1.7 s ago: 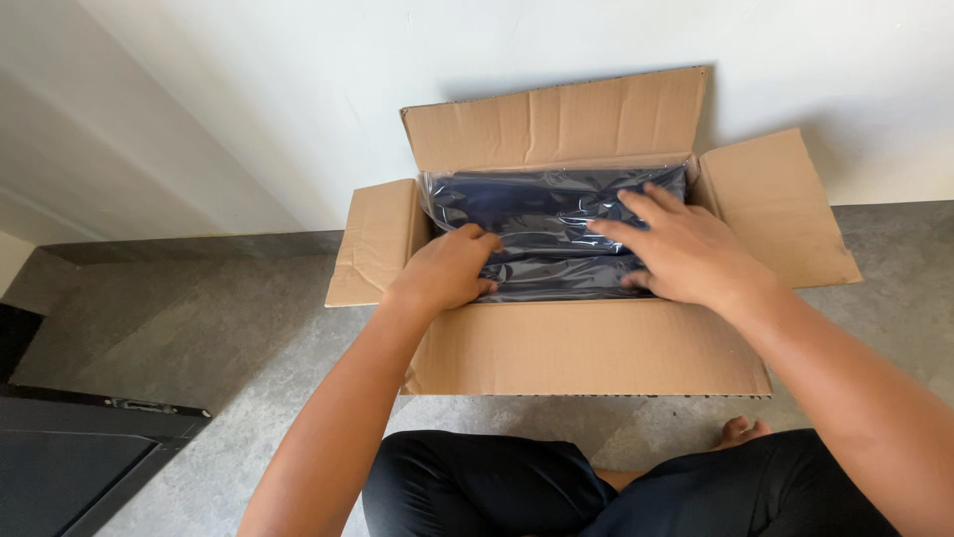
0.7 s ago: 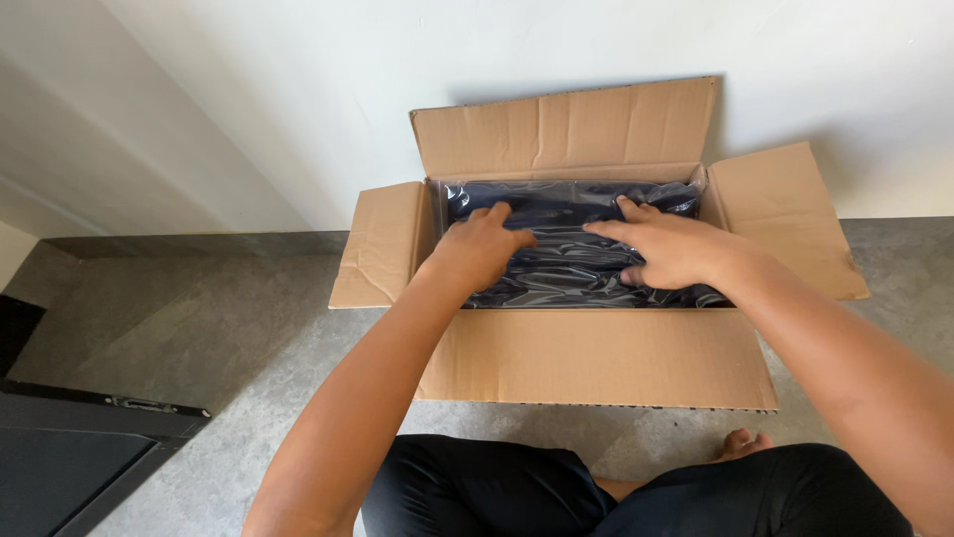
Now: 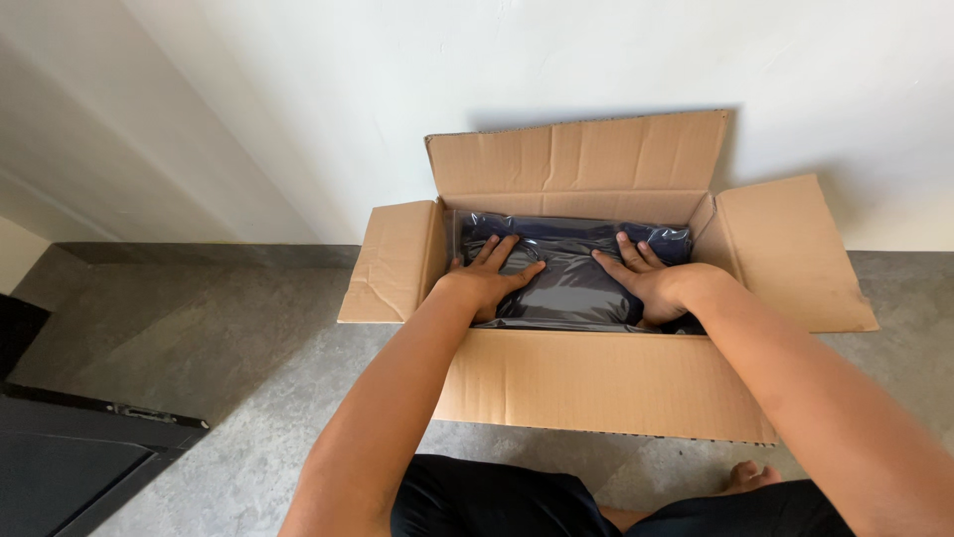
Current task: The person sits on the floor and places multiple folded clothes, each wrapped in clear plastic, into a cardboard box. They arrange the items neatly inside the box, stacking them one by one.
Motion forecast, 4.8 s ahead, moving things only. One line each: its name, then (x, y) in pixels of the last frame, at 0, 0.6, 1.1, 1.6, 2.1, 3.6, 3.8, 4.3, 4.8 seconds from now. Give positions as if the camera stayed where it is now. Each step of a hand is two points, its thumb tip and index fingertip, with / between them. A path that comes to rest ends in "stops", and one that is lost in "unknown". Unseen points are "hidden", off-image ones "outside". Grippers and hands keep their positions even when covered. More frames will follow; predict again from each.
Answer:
navy folded garment in clear plastic bag: (571, 274) (571, 271) (570, 270) (548, 260) stops
left hand: (486, 312)/(541, 266) (506, 296)/(526, 264) (498, 290)/(504, 279) (674, 269)/(681, 255) outside outside outside outside (941, 377)/outside
right hand: (638, 334)/(601, 258) (631, 315)/(601, 286) (635, 310)/(611, 280) (835, 301)/(832, 273) outside outside outside outside outside

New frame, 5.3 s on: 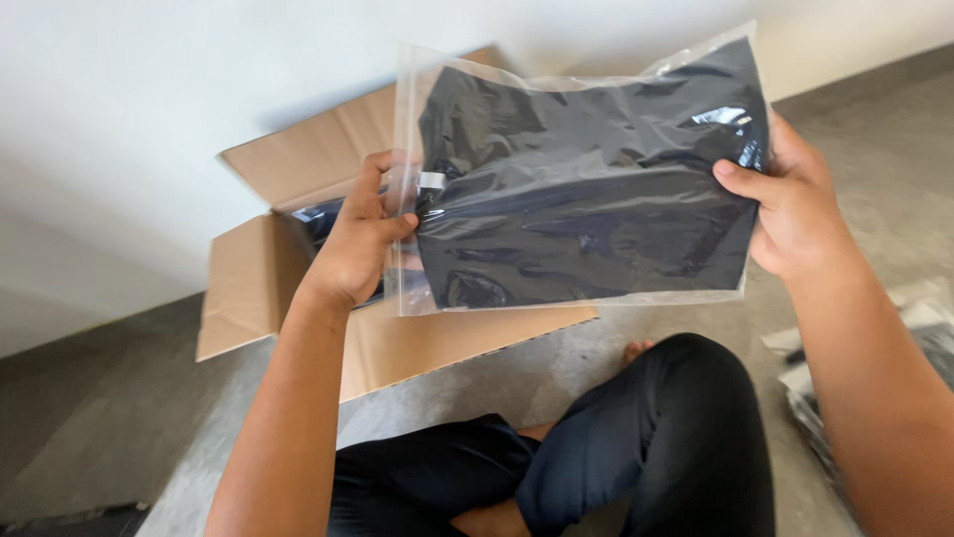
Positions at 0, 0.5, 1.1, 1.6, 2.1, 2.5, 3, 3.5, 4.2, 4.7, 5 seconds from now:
black folded garment in clear plastic bag: (581, 191) (425, 199) (423, 221) (423, 226) (437, 225) (441, 231) (433, 227) (435, 229) (435, 226) (434, 227) (412, 220)
left hand: (414, 221)/(415, 164) (302, 263)/(285, 206) (349, 252)/(349, 217) (374, 269)/(368, 290) (384, 298)/(376, 224) (390, 298)/(373, 227) (377, 297)/(394, 240) (387, 293)/(395, 250) (377, 269)/(391, 252) (383, 255)/(387, 244) (488, 216)/(485, 198)
right hand: (715, 171)/(722, 109) (521, 155)/(512, 96) (501, 213)/(484, 185) (512, 240)/(479, 251) (508, 262)/(471, 193) (512, 264)/(476, 199) (505, 260)/(465, 235) (501, 258)/(470, 226) (495, 248)/(470, 223) (497, 221)/(479, 205) (568, 175)/(556, 146)

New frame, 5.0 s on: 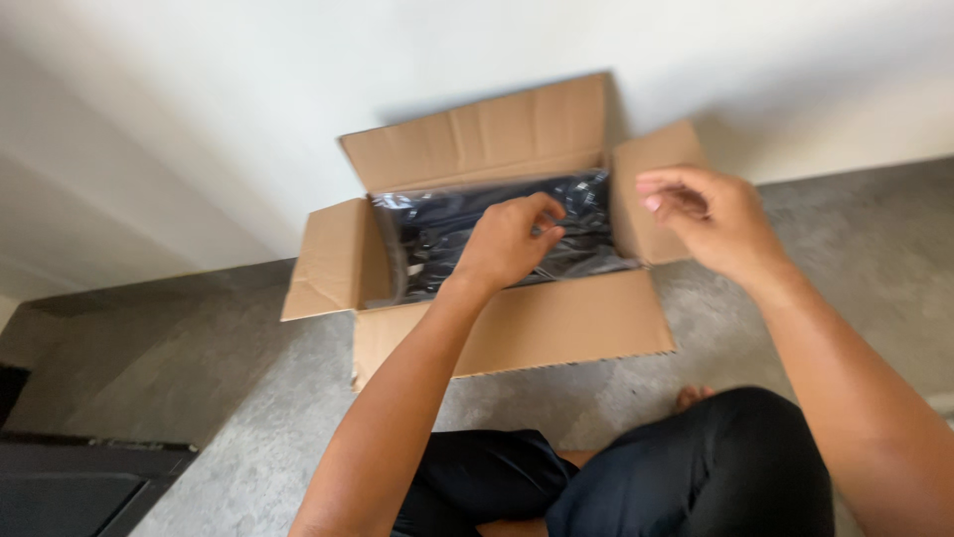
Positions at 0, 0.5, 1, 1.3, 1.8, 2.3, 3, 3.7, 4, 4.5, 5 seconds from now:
navy folded garment in clear plastic bag: hidden outside outside outside outside outside outside outside (699, 218) (488, 215) (494, 230)
left hand: (560, 234)/(558, 216) (915, 398)/(924, 373) (872, 463)/(853, 459) (858, 471)/(871, 463) (916, 478)/(902, 459) (910, 456)/(899, 438) (933, 414)/outside (805, 222)/(856, 152) (534, 180)/(545, 122) (361, 241)/(343, 196) (401, 242)/(405, 211)
right hand: (648, 205)/(640, 175) outside outside outside outside outside outside outside (860, 231)/(875, 170) (588, 181)/(603, 130) (571, 192)/(582, 129)

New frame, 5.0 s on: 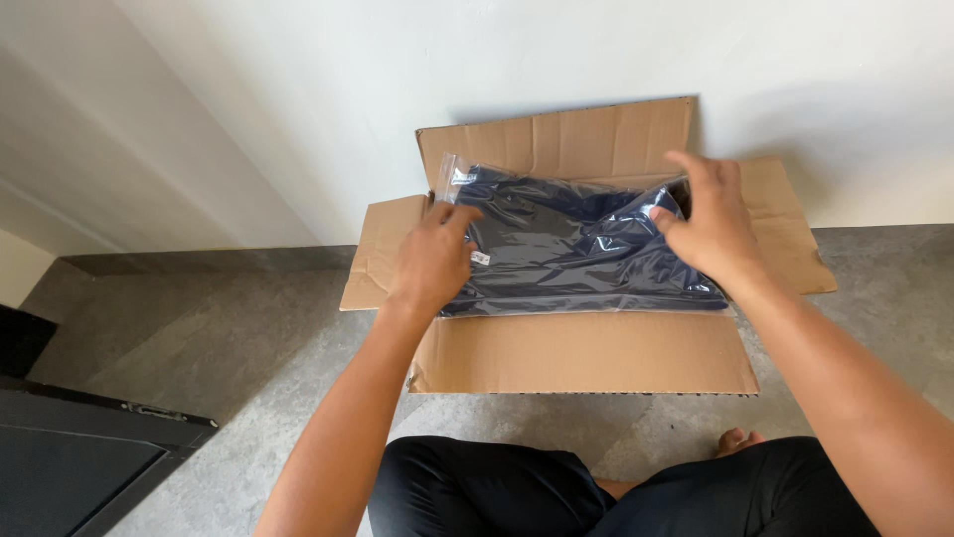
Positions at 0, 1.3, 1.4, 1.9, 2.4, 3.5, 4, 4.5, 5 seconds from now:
navy folded garment in clear plastic bag: (574, 246) (565, 248) (564, 251) (562, 254) (567, 252) (552, 238) stops
left hand: (470, 247)/(477, 216) (492, 301)/(507, 235) (492, 301)/(507, 234) (495, 304)/(510, 244) (493, 303)/(510, 246) (634, 279)/(625, 270) outside outside/(921, 514) (926, 527)/(925, 517)
right hand: (651, 216)/(671, 154) (630, 295)/(601, 260) (619, 290)/(598, 246) (621, 294)/(588, 243) (613, 292)/(579, 239) (744, 258)/(721, 225) outside outside outside

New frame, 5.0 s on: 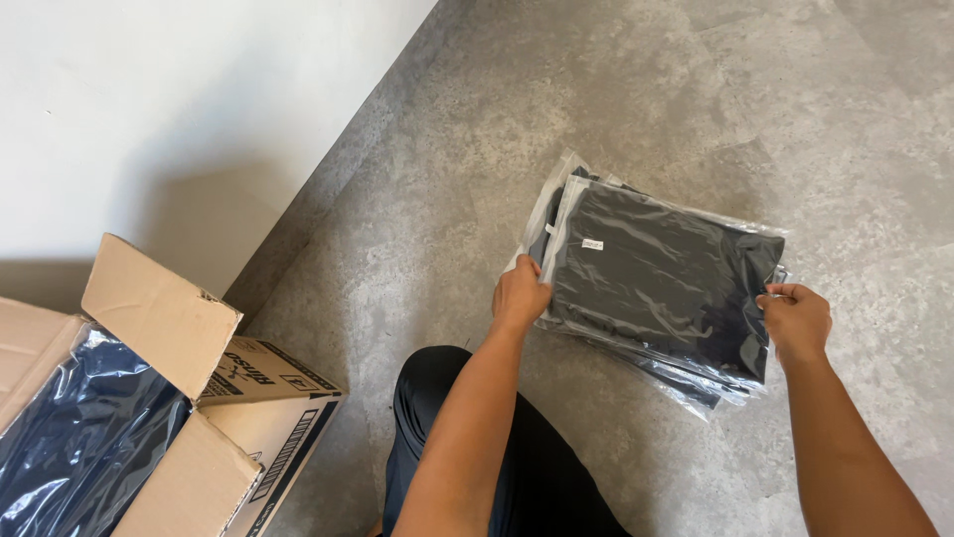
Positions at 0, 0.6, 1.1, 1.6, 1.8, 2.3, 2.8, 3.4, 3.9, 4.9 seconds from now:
black folded garment in clear plastic bag: (663, 280) (661, 293) (656, 288) (592, 229) (502, 219) (146, 353) (5, 480) (13, 506) (70, 457) (81, 445)
left hand: (540, 285)/(536, 279) (562, 256)/(548, 258) (546, 268)/(555, 241) (461, 238)/(469, 200) (360, 261)/(358, 202) (14, 483)/outside outside outside outside/(29, 500) outside/(29, 513)
right hand: (762, 300)/(764, 293) (738, 289)/(736, 278) (731, 304)/(734, 276) (693, 242)/(702, 199) (632, 200)/(632, 144) (318, 229)/(273, 173) (101, 357)/(37, 323) (79, 382)/outside (191, 436)/(120, 395) (187, 422)/(151, 412)

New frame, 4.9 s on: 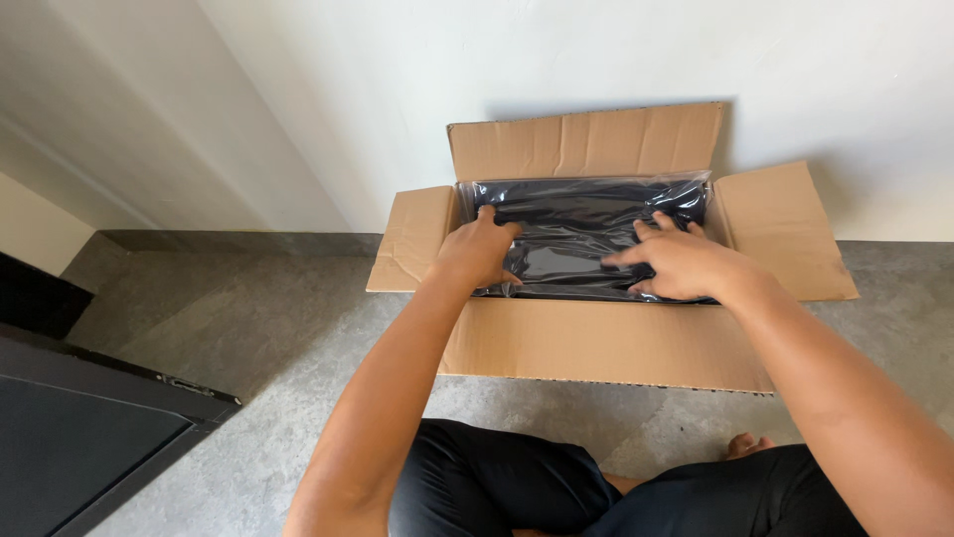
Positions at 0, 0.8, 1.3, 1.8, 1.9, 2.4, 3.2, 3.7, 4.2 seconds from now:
black folded garment in clear plastic bag: (586, 239) (584, 236) (554, 231) stops
left hand: (514, 287)/(516, 234) (523, 259)/(526, 255) (799, 276)/(830, 267) outside outside outside outside outside outside
right hand: (633, 293)/(612, 262) (653, 274)/(636, 254) (873, 281)/(875, 250) outside outside outside outside outside outside

